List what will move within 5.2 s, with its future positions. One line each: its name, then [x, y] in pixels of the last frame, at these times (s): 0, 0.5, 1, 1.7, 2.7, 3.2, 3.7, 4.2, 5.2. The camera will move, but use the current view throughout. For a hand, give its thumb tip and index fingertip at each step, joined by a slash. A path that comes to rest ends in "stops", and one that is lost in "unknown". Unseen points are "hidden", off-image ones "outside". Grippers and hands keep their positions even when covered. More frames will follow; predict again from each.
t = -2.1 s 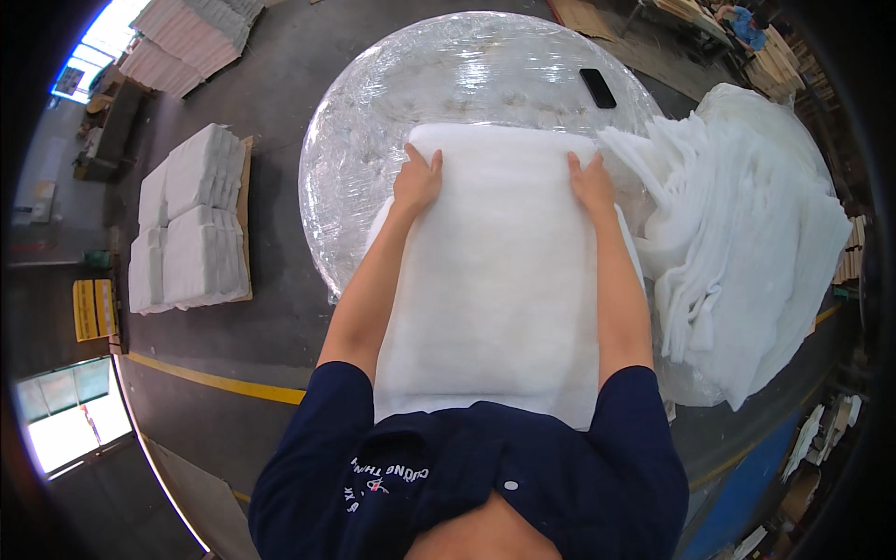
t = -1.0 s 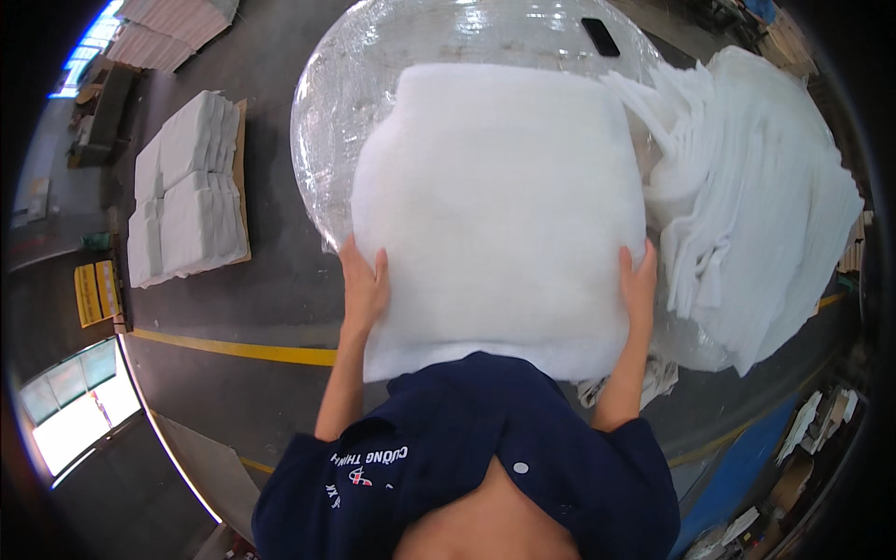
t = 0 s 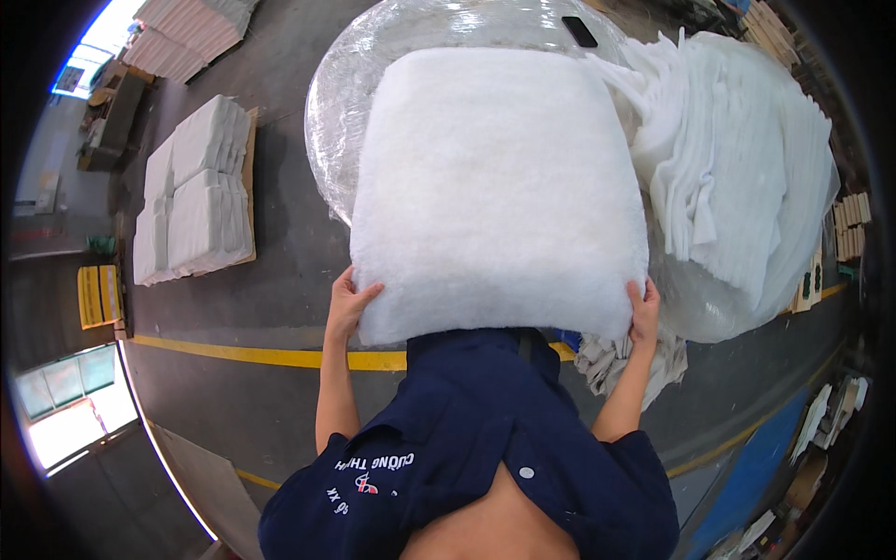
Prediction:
white batting-topped seat cushion: [500, 189] [510, 178] [532, 184] [511, 170] [492, 164] [492, 166] [491, 161] [492, 165] [501, 172]
left hand: [383, 279]/[379, 265] [397, 281]/[383, 258] [499, 296]/[510, 274] [516, 310]/[521, 299] [434, 84]/[404, 94] [443, 61]/[415, 62] [429, 92]/[405, 111] [442, 102]/[398, 96] [378, 196]/[374, 201]
right hand: [629, 280]/[627, 271] [600, 277]/[608, 272] [619, 281]/[636, 276] [546, 294]/[540, 286] [556, 77]/[586, 85] [556, 64]/[566, 74] [561, 83]/[578, 109] [567, 93]/[581, 115] [635, 219]/[627, 224]

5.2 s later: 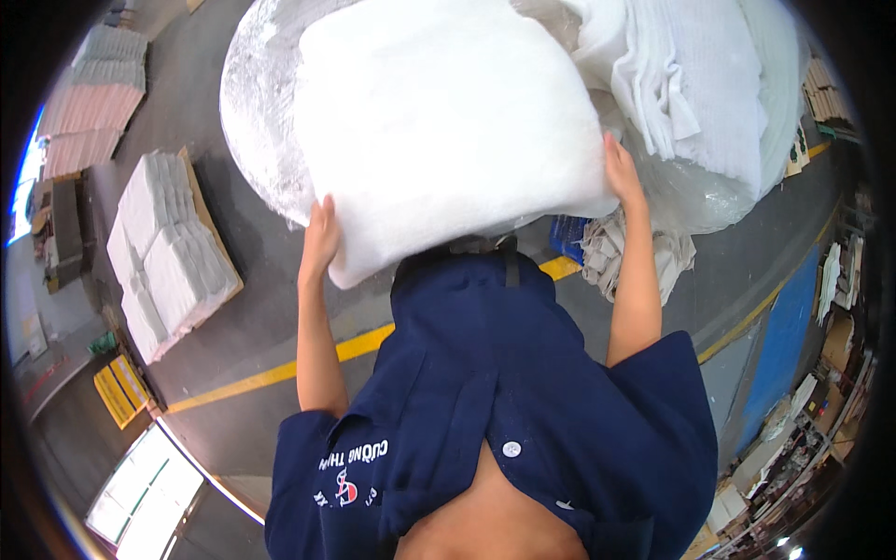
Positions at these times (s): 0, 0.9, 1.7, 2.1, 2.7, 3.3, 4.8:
white batting-topped seat cushion: [445, 123] [452, 117] [500, 114] [512, 119] [491, 170] stops
beige fabric cushion cover: hidden hidden [655, 272] [684, 274] [684, 330] [694, 323] [720, 326]
left hand: [328, 196]/[327, 199] [394, 283]/[381, 290] [539, 194]/[549, 148] [550, 193]/[557, 147] [668, 327]/[670, 294] [686, 315]/[689, 279] [653, 288]/[667, 269]
right hand: [604, 132]/[597, 137] [577, 242]/[576, 237] [622, 264]/[623, 264] [680, 281]/[677, 282] [699, 348]/[705, 338] [697, 350]/[702, 343] [760, 362]/[771, 376]

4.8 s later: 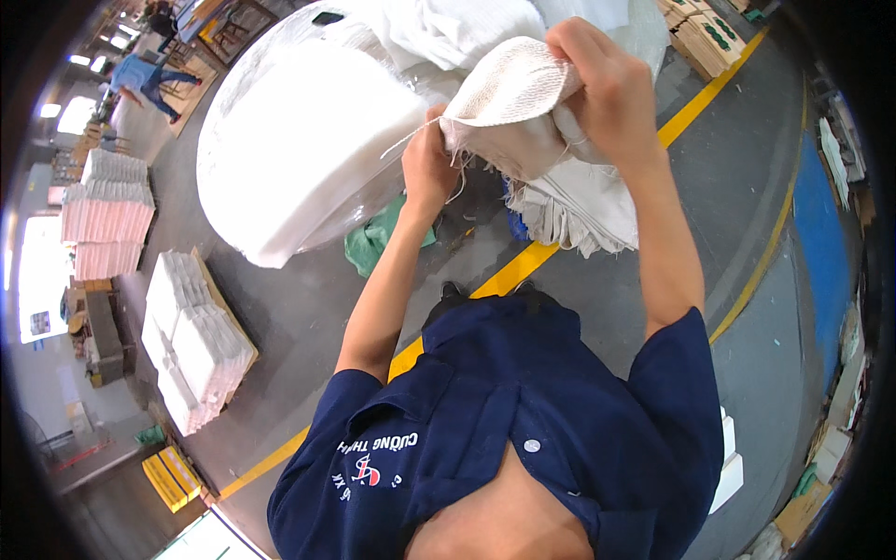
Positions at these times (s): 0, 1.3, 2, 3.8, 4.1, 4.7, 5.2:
beige fabric cushion cover: [511, 101] [450, 200] [613, 247] [519, 210] [375, 108] [209, 83] [265, 130]
left hand: [462, 142]/[445, 112] [426, 278]/[420, 274] [470, 200]/[503, 233] [354, 202]/[377, 184] [193, 236]/[196, 191] unknown
right hand: [562, 66]/[560, 48] [472, 185]/[468, 171] [753, 326]/[726, 239] [718, 225]/[708, 204] [814, 120]/[791, 67] unknown

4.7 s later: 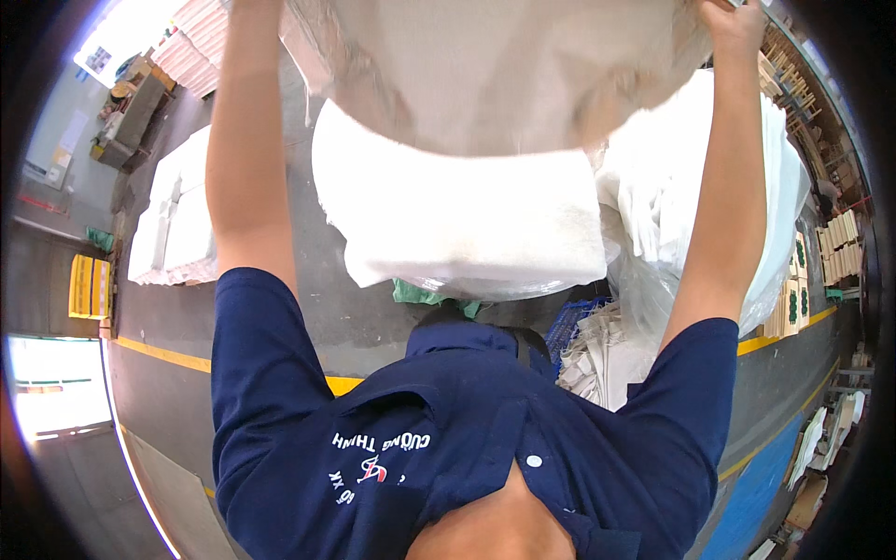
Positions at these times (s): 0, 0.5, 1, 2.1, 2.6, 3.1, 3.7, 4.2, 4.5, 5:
beige fabric cushion cover: [497, 70] [481, 156] [492, 196] [495, 168] [493, 194] [500, 197] [496, 199] [491, 166] stops
left hand: outside [320, 213]/[338, 210] [364, 251]/[370, 257] [431, 92]/[428, 105] [433, 104]/[428, 116] [432, 107]/[429, 119] [418, 131]/[417, 145] [442, 103]/[440, 97] [439, 97]/[438, 98] [468, 100]/[470, 95]

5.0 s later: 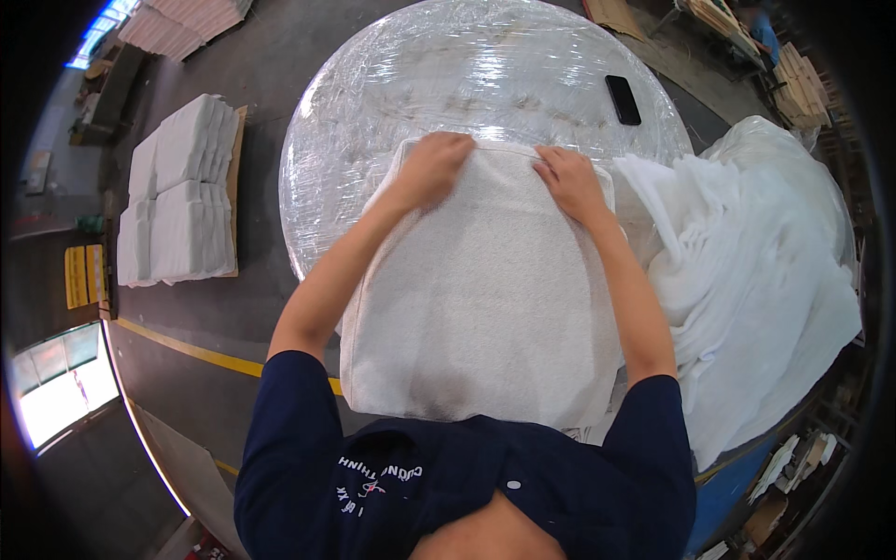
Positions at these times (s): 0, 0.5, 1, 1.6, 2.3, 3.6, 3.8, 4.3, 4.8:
beige fabric cushion cover: [483, 280] [491, 283] [513, 278] [488, 271] [488, 262] [499, 268] [480, 278] [496, 316] [474, 311]
left hand: [468, 154]/[471, 139] [490, 132]/[474, 138] [489, 118]/[478, 121] [428, 126]/[432, 135] [394, 135]/[404, 145] [384, 185]/[384, 193] [346, 203]/[341, 203] [366, 313]/[349, 303] [339, 364]/[356, 361]
right hand: [538, 163]/[539, 148] [538, 149]/[550, 158] [573, 147]/[588, 160] [513, 144]/[527, 155] [595, 149]/[575, 163] [618, 205]/[607, 209] [612, 220]/[611, 219] [619, 336]/[623, 328] [628, 374]/[607, 359]

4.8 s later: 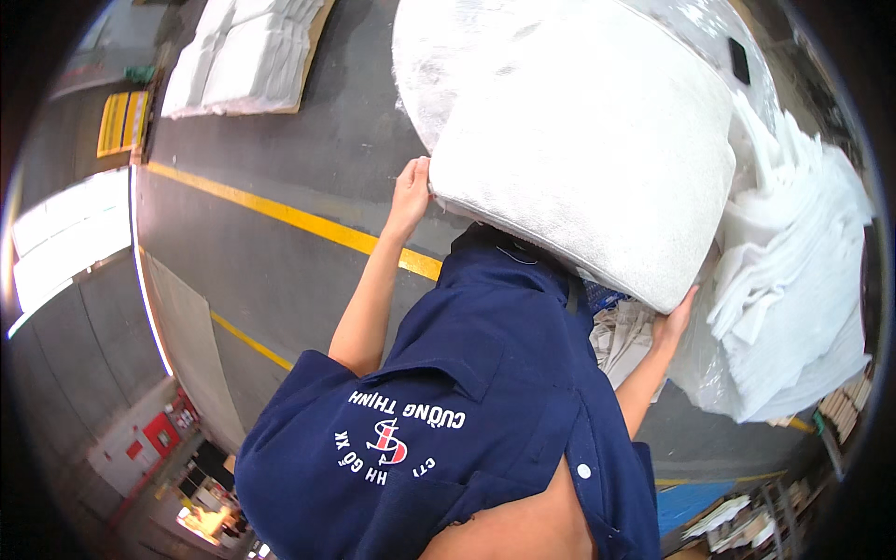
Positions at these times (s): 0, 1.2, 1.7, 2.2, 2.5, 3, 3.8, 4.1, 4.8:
beige fabric cushion cover: [588, 147] [576, 135] [582, 133] [604, 130] [611, 149] [616, 151] [604, 132] [595, 123] [584, 127]
left hand: [424, 155]/[440, 163] [440, 154]/[438, 163] [453, 173]/[437, 153] [440, 159]/[447, 166] [428, 160]/[439, 157] [491, 76]/[472, 84] [543, 50]/[528, 20] [529, 18]/[508, 9] [520, 6]/[508, 13]
right hand: [701, 285]/[681, 268] [457, 191]/[455, 177] [457, 161]/[441, 151] [452, 144]/[446, 146] [485, 165]/[490, 128] [697, 238]/[698, 241] [686, 165]/[712, 162] [696, 137]/[721, 139] [708, 124]/[691, 129]

